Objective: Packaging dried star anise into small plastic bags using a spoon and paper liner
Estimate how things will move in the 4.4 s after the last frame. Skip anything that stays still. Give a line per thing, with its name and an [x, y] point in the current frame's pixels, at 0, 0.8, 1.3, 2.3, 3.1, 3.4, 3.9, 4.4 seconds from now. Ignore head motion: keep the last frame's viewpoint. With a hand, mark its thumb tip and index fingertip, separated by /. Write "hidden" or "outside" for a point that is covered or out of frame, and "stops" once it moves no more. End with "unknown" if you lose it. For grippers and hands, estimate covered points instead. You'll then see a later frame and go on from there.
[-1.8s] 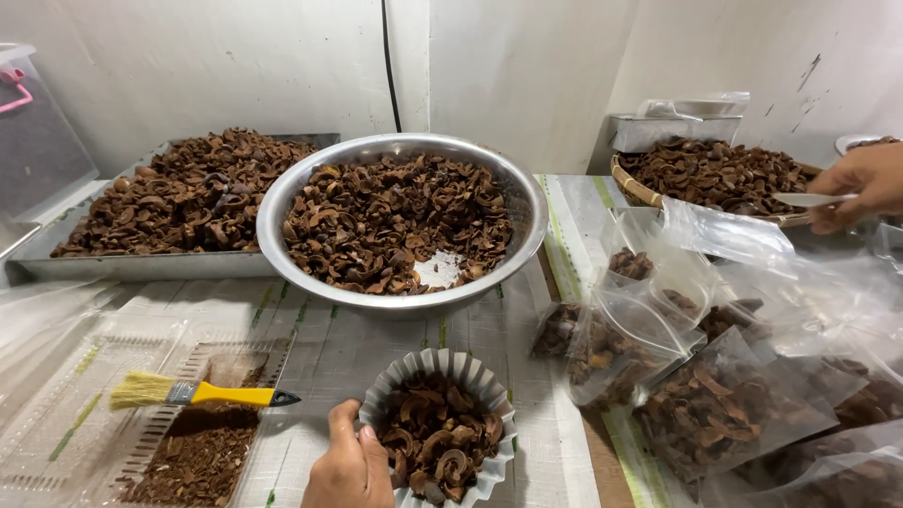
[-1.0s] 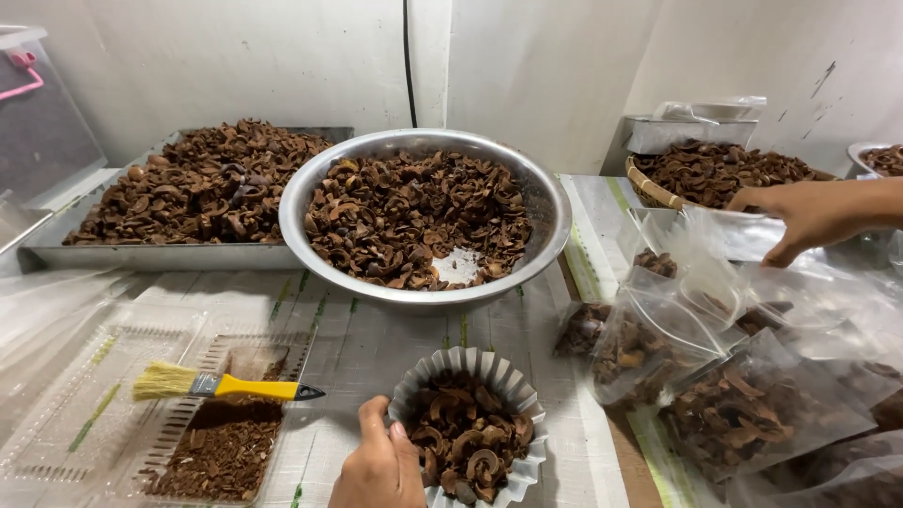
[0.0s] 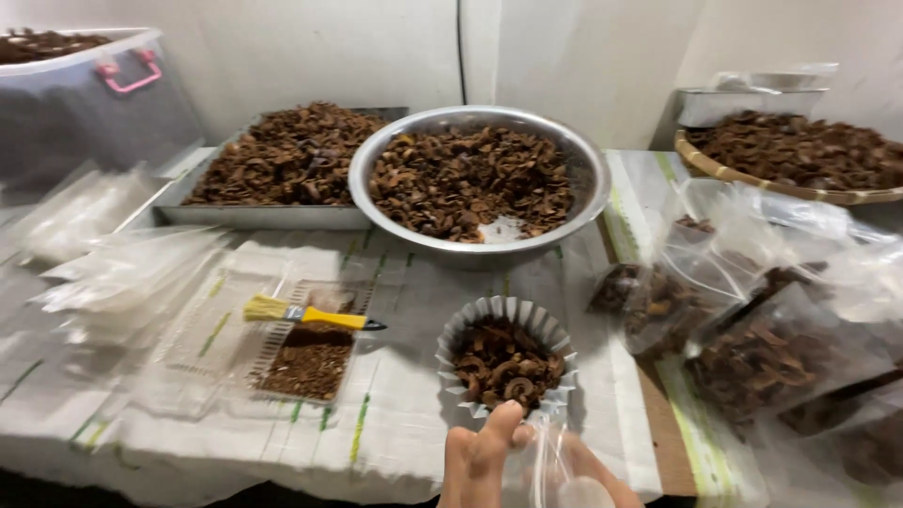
white plastic spoon: [586, 497] [614, 420] [514, 432] [572, 424] [590, 378] [591, 361] [623, 379] [632, 401]
small clear plastic bag: [536, 466] [433, 427] [458, 450] [434, 401] [425, 390] [448, 401] [440, 393] [451, 395]
left hand: [547, 500]/[522, 411] [471, 471]/[411, 386] [489, 497]/[427, 385] [485, 436]/[410, 356] [472, 416]/[397, 348] [498, 433]/[421, 351] [482, 422]/[412, 348] [492, 426]/[423, 351]
right hand: [557, 474]/[522, 446] [608, 452]/[568, 438] [477, 456]/[431, 452] [571, 441]/[542, 427] [605, 391]/[603, 390] [620, 378]/[612, 356] [647, 400]/[629, 378] [672, 395]/[644, 399]

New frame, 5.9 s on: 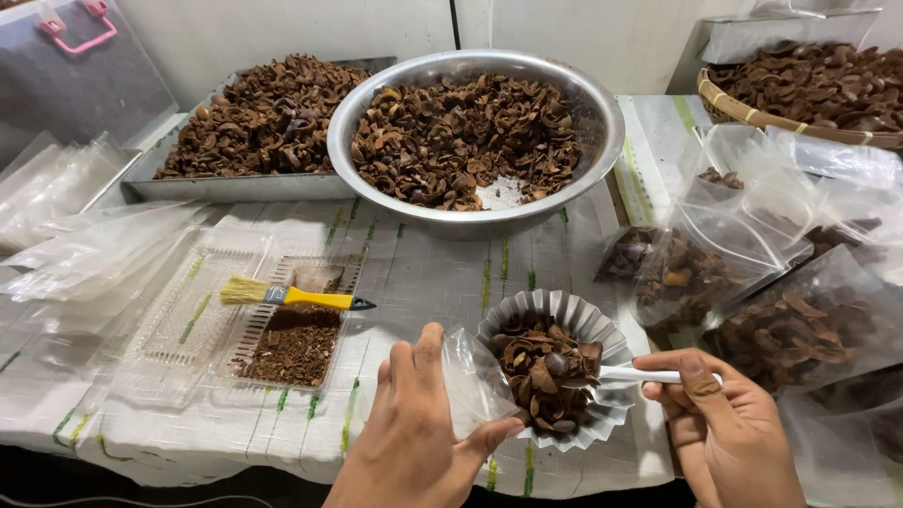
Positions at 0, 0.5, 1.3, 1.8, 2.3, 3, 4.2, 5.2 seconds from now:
white plastic spoon: [628, 374] [644, 349] [593, 357] [563, 341] [635, 360] [634, 368] [626, 351] [659, 356]
small clear plastic bag: [471, 385] [488, 380] [478, 386] [483, 392] [484, 395] [484, 391] [484, 387] [499, 394]
left hand: [521, 425]/[436, 327] [540, 426]/[460, 323] [525, 429]/[438, 338] [533, 437]/[443, 345] [536, 437]/[447, 348] [533, 428]/[452, 332] [534, 424]/[451, 330] [549, 429]/[460, 343]
right hand: [689, 356]/[649, 361] [721, 320]/[666, 335] [629, 393]/[602, 366] [608, 384]/[577, 351] [675, 380]/[640, 364] [673, 354]/[637, 354] [703, 338]/[651, 339] [710, 318]/[674, 356]

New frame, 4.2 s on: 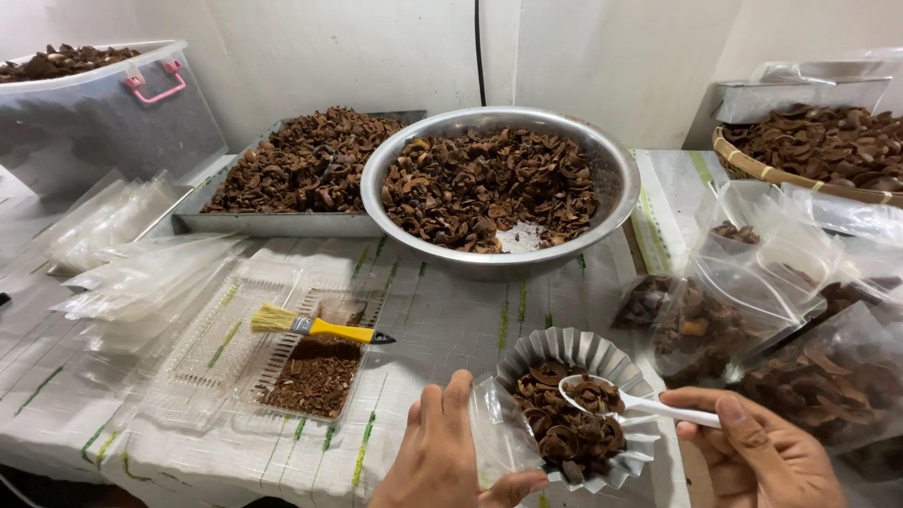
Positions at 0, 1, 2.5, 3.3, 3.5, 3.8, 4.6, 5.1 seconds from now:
white plastic spoon: [642, 405] [675, 412] [659, 425] [631, 382] [615, 390] [662, 389] [619, 399] [626, 409]
left hand: [545, 476]/[465, 373] [561, 483]/[473, 386] [562, 492]/[472, 379] [536, 460]/[448, 373] [553, 470]/[461, 389] [549, 470]/[458, 382] [537, 462]/[449, 370] [537, 456]/[451, 366]
right hand: [720, 395]/[668, 394] [726, 375]/[690, 413] [724, 410]/[684, 412] [675, 399]/[646, 384] [653, 434]/[635, 395] [703, 423]/[681, 402] [660, 390]/[623, 396] [664, 387]/[627, 398]

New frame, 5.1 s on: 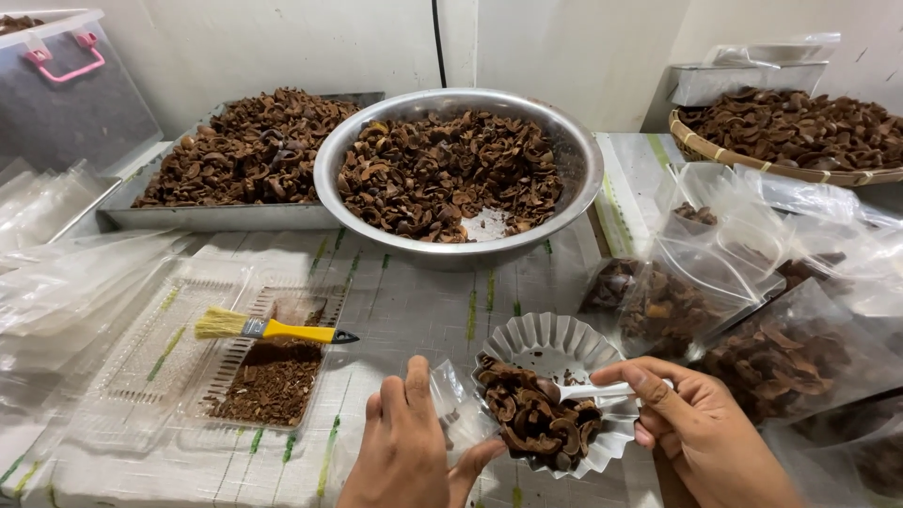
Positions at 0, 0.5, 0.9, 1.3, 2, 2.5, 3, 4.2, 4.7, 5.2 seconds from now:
white plastic spoon: [593, 391] [598, 381] [604, 379] [529, 438] [603, 378] [637, 378] [649, 396] [621, 409] [554, 414] [612, 440]
small clear plastic bag: [456, 411] [458, 415] [474, 419] [475, 428] [449, 434] [491, 437] [498, 435] [490, 426] [488, 422] [478, 418]
left hand: [508, 444]/[417, 358] [511, 453]/[420, 360] [522, 461]/[436, 365] [527, 475]/[443, 369] [503, 469]/[427, 373] [541, 471]/[460, 381] [546, 462]/[463, 381] [543, 462]/[454, 369] [536, 451]/[451, 370] [526, 448]/[442, 374]
right hand: [628, 367]/[594, 379] [650, 360]/[610, 367] [676, 349]/[625, 364] [585, 439]/[539, 432] [681, 349]/[614, 377] [676, 369]/[652, 384] [685, 341]/[660, 386] [685, 399]/[653, 397] [628, 423]/[595, 408] [686, 442]/[645, 449]

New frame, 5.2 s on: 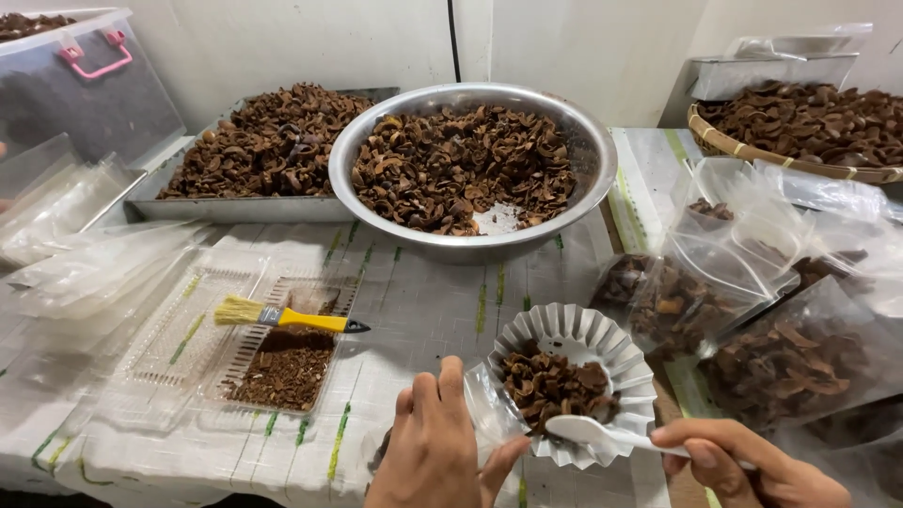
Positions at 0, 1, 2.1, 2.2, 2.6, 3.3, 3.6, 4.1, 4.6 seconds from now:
white plastic spoon: [621, 437] [628, 388] [597, 377] [585, 371] [596, 373] [571, 353] [614, 360] [603, 367] [601, 407]
left hand: [532, 443]/[451, 367] [529, 445]/[440, 385] [525, 441]/[443, 361] [527, 442]/[442, 359] [544, 446]/[464, 354] [528, 429]/[448, 352] [529, 436]/[446, 356] [534, 447]/[447, 372] [535, 446]/[453, 375]
right hand: [697, 442]/[654, 448] [667, 381]/[644, 383] [610, 393]/[599, 379] [615, 389]/[605, 374] [628, 392]/[618, 365] [654, 425]/[596, 352] [660, 403]/[642, 376] [672, 422]/[628, 359] [624, 434]/[600, 407]

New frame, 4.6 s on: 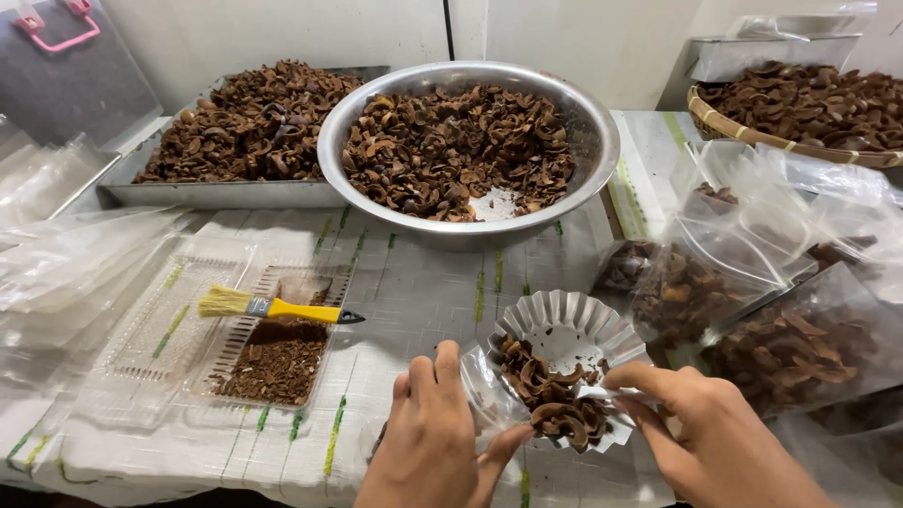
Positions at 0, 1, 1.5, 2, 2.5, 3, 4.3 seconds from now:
white plastic spoon: [600, 394] [583, 362] [571, 342] [594, 337] [604, 355] [638, 384] [606, 373]
small clear plastic bag: [485, 395] [499, 387] [482, 392] [389, 424] [482, 397] [489, 388] [501, 400]
left hand: [535, 434]/[450, 364] [551, 430]/[468, 348] [534, 429]/[440, 337] [481, 446]/[363, 353] [526, 425]/[437, 408] [534, 412]/[443, 375] [543, 432]/[461, 370]
right hand: [623, 420]/[599, 394] [623, 392]/[603, 356] [635, 367]/[616, 333] [653, 374]/[632, 331] [667, 398]/[642, 359] [692, 419]/[663, 384] [634, 414]/[607, 379]

